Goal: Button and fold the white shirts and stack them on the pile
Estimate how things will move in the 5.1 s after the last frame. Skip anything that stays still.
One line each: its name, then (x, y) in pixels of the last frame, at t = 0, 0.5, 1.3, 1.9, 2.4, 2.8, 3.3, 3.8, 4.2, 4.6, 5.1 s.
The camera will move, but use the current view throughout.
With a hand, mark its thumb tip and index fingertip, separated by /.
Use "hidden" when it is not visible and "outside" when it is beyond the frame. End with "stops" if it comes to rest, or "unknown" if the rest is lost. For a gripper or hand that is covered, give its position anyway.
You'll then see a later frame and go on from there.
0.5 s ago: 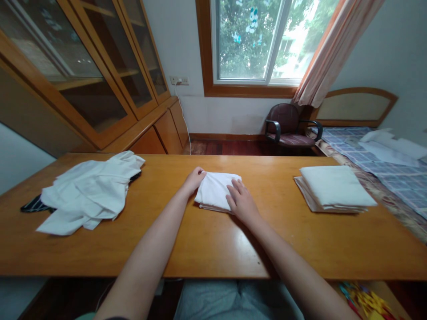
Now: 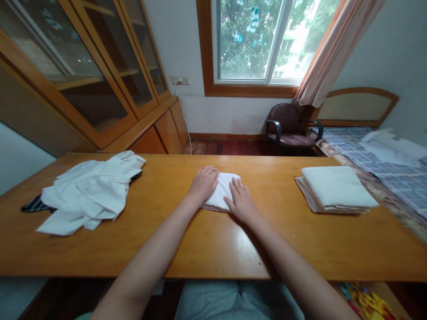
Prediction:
folded white cloth: (220, 191) (220, 191) (223, 195) (224, 199) (227, 198) (227, 202) (246, 189) (243, 188) (241, 188) (238, 192) (232, 199)
left hand: (217, 179)/(222, 175) (218, 182)/(218, 173) (211, 184)/(208, 176) (210, 187)/(209, 177) (215, 189)/(210, 175) (213, 187)/(209, 177) (210, 186)/(208, 178) (213, 188)/(215, 185) (221, 194)/(224, 194) (219, 191)/(221, 190) (214, 189)/(212, 184)
right hand: (226, 198)/(229, 183) (232, 196)/(236, 183) (239, 192)/(243, 182) (232, 191)/(232, 189) (238, 193)/(236, 188) (238, 199)/(234, 191) (256, 191)/(255, 186) (233, 208)/(228, 207) (253, 181)/(253, 178) (252, 187)/(257, 189) (243, 197)/(248, 192)

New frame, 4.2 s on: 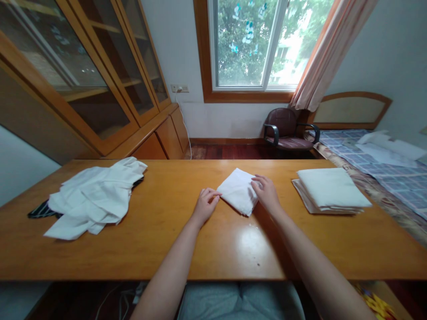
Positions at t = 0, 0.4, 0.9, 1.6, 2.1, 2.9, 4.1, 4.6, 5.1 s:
folded white cloth: (239, 191) (236, 195) (231, 202) (228, 202) (222, 194) (257, 186) hidden (338, 182) (339, 183)
left hand: (220, 197)/(223, 197) (219, 194)/(220, 193) (214, 192)/(212, 187) (218, 195)/(207, 179) (210, 190)/(200, 178) (209, 190)/(202, 180) stops
right hand: (251, 184)/(250, 181) (250, 190)/(255, 192) (241, 200)/(246, 195) (240, 196)/(241, 189) (242, 194)/(234, 194) (273, 188)/(274, 184) unknown

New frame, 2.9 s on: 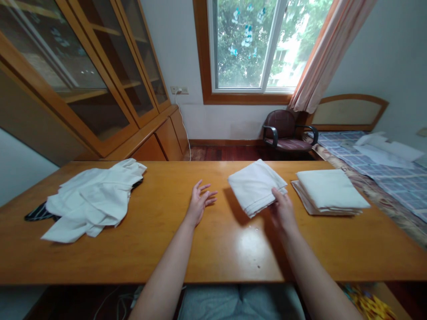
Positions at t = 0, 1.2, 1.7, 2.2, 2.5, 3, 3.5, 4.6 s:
folded white cloth: (257, 188) hidden (336, 183) stops
white button-up shirt: (95, 198) (95, 198) (95, 198) (95, 198) (95, 198) (95, 198) (93, 198) (106, 177)
left hand: (209, 191)/(202, 181) (207, 192)/(203, 184) (207, 192)/(202, 183) (207, 192)/(204, 184) (208, 193)/(205, 185) (200, 189)/(198, 186) (128, 188)/(115, 177) (106, 173)/(94, 173)

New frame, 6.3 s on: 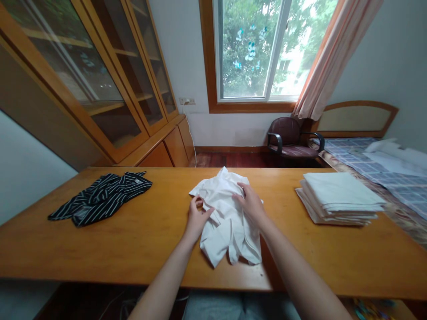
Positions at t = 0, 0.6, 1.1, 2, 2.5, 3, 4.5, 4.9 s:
white button-up shirt: (226, 212) (239, 215) (236, 213) (229, 214) (227, 224) (227, 220) (244, 234) (240, 240)
right hand: (235, 195)/(236, 184) (295, 189)/(296, 190) (312, 193)/(313, 195) (235, 220)/(233, 207) (268, 194)/(267, 195) (281, 192)/(279, 193) (250, 204)/(246, 203) (246, 199)/(243, 199)

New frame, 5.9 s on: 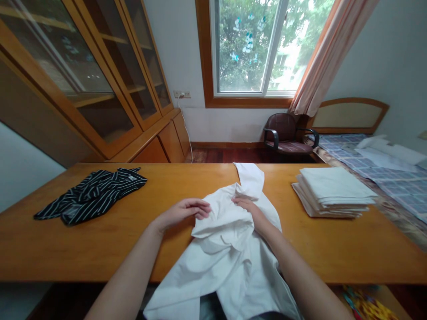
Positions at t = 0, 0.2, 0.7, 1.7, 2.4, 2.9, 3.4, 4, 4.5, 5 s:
white button-up shirt: (230, 243) (230, 242) (228, 244) (228, 218) (230, 215) (235, 217) (223, 229) (222, 228) (228, 224) (229, 221)
left hand: (200, 208)/(208, 206) (197, 203)/(205, 196) (208, 209)/(212, 208) (189, 183)/(190, 188) (192, 197)/(194, 191) (200, 221)/(204, 213) (186, 208)/(189, 207) (191, 212)/(200, 201) (204, 192)/(204, 195) (193, 180)/(193, 179)
right hand: (237, 211)/(231, 209) (236, 213)/(230, 209) (236, 214)/(238, 216) (264, 190)/(264, 187) (243, 224)/(242, 202) (260, 207)/(258, 201) (266, 195)/(262, 194) (240, 212)/(244, 210) (272, 203)/(276, 206) (266, 192)/(265, 193)

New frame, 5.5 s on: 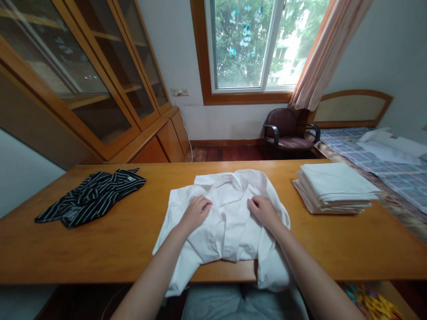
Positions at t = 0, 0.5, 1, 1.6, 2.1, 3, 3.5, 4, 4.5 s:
left hand: (210, 205)/(213, 207) (196, 193)/(202, 190) (203, 179)/(203, 174) (198, 180)/(199, 180) (209, 176)/(212, 178) (200, 174)/(200, 174) (201, 178)/(203, 173) (203, 177)/(204, 174) (202, 174)/(203, 173)
right hand: (248, 201)/(253, 210) (250, 193)/(247, 178) (235, 183)/(235, 182) (227, 176)/(228, 170) (226, 182)/(222, 175) (221, 183)/(219, 179) (225, 182)/(227, 186) (232, 183)/(228, 175) (232, 181)/(225, 180)

